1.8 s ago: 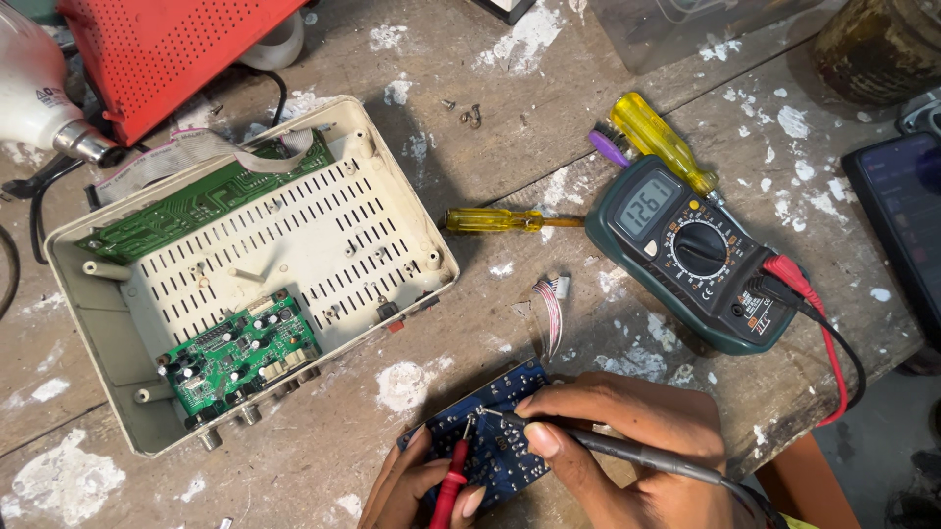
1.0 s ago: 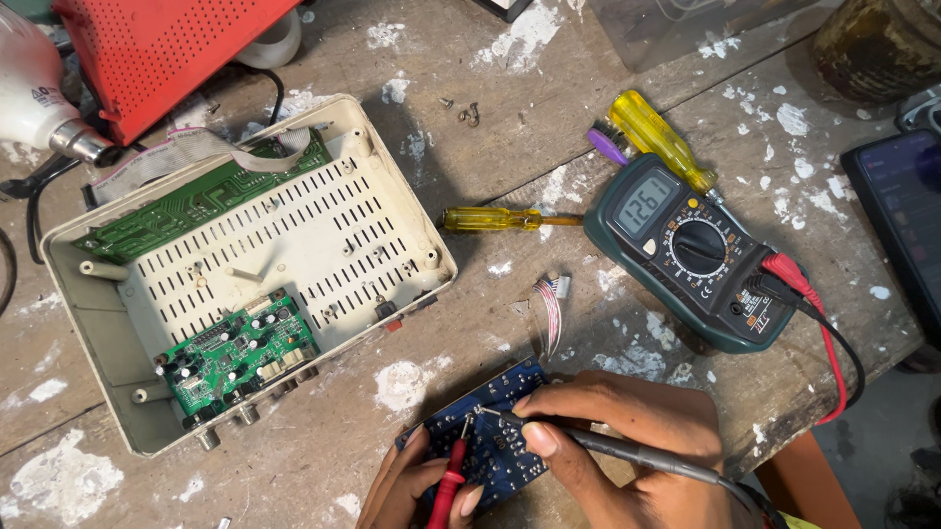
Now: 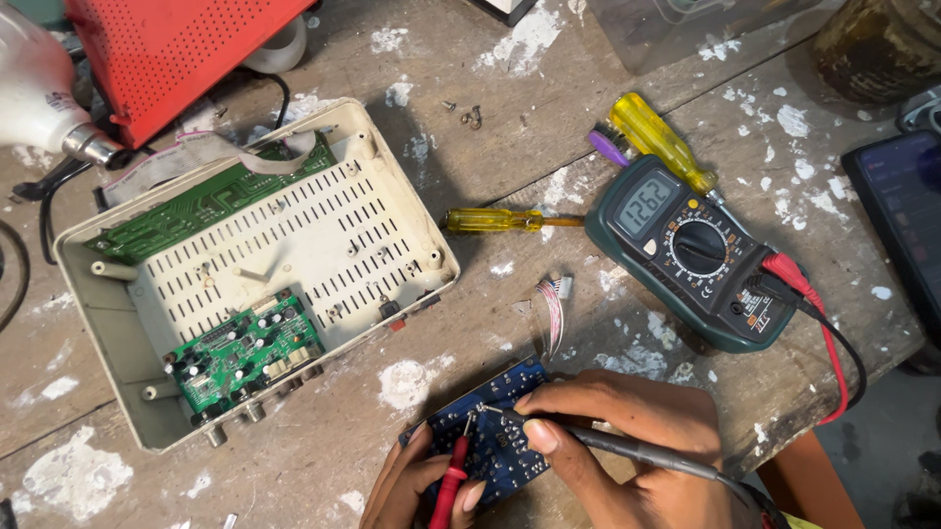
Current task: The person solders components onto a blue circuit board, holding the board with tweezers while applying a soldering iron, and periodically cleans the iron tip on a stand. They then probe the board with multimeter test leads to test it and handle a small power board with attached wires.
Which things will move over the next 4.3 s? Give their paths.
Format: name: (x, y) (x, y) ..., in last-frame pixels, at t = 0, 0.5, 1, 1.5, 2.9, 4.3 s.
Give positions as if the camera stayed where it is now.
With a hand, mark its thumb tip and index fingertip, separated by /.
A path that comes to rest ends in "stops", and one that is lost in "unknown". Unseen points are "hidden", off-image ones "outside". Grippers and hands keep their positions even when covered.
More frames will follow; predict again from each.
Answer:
red multimeter probe: (453, 478) (436, 492) outside hidden (840, 456) hidden
black multimeter probe: (612, 444) (660, 430) outside hidden (855, 458) hidden
left hand: (480, 482)/(452, 470) (462, 489)/(428, 487) outside outside (523, 509)/(384, 427) outside/(373, 450)
right hand: (533, 427)/(532, 400) (594, 404)/(581, 376) outside outside/(792, 501) (811, 439)/(843, 426) (817, 452)/(816, 420)

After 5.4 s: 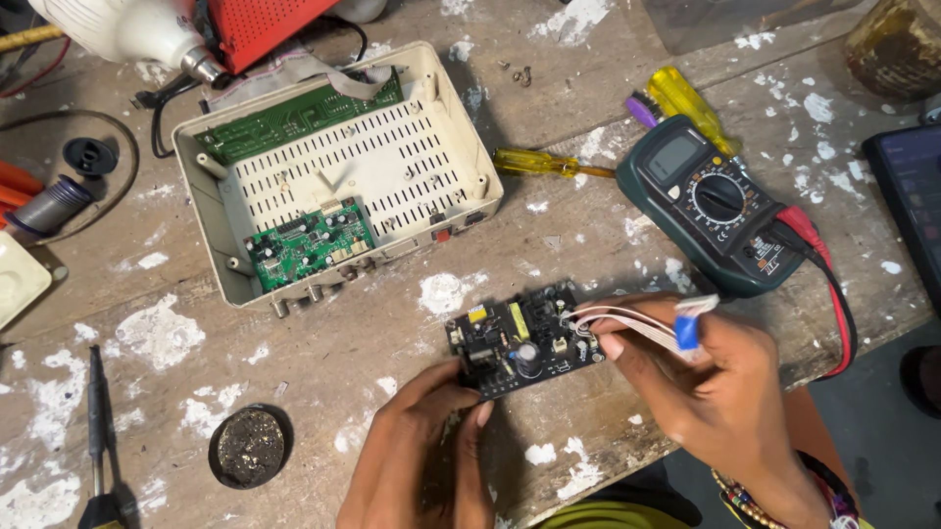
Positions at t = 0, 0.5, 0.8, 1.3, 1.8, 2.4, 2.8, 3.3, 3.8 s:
blue circuit board with attached wires: (523, 341) (518, 335) (519, 349) (543, 401) (553, 392) (571, 421) (530, 410) (544, 386) (541, 372)
left hand: (481, 415)/(470, 405) (498, 417)/(443, 347) (542, 418)/(494, 323) (519, 418)/(490, 364) (541, 426)/(507, 382) (552, 466)/(540, 477) (554, 479)/(557, 445) (590, 499)/(538, 433) (572, 470)/(499, 390)
right hand: (615, 341)/(606, 316) (669, 379)/(675, 298) (684, 368)/(676, 341) (674, 321)/(684, 220) (569, 408)/(583, 329) (584, 421)/(641, 372) (590, 464)/(602, 392) (581, 417)/(592, 365) (576, 395)/(579, 357)

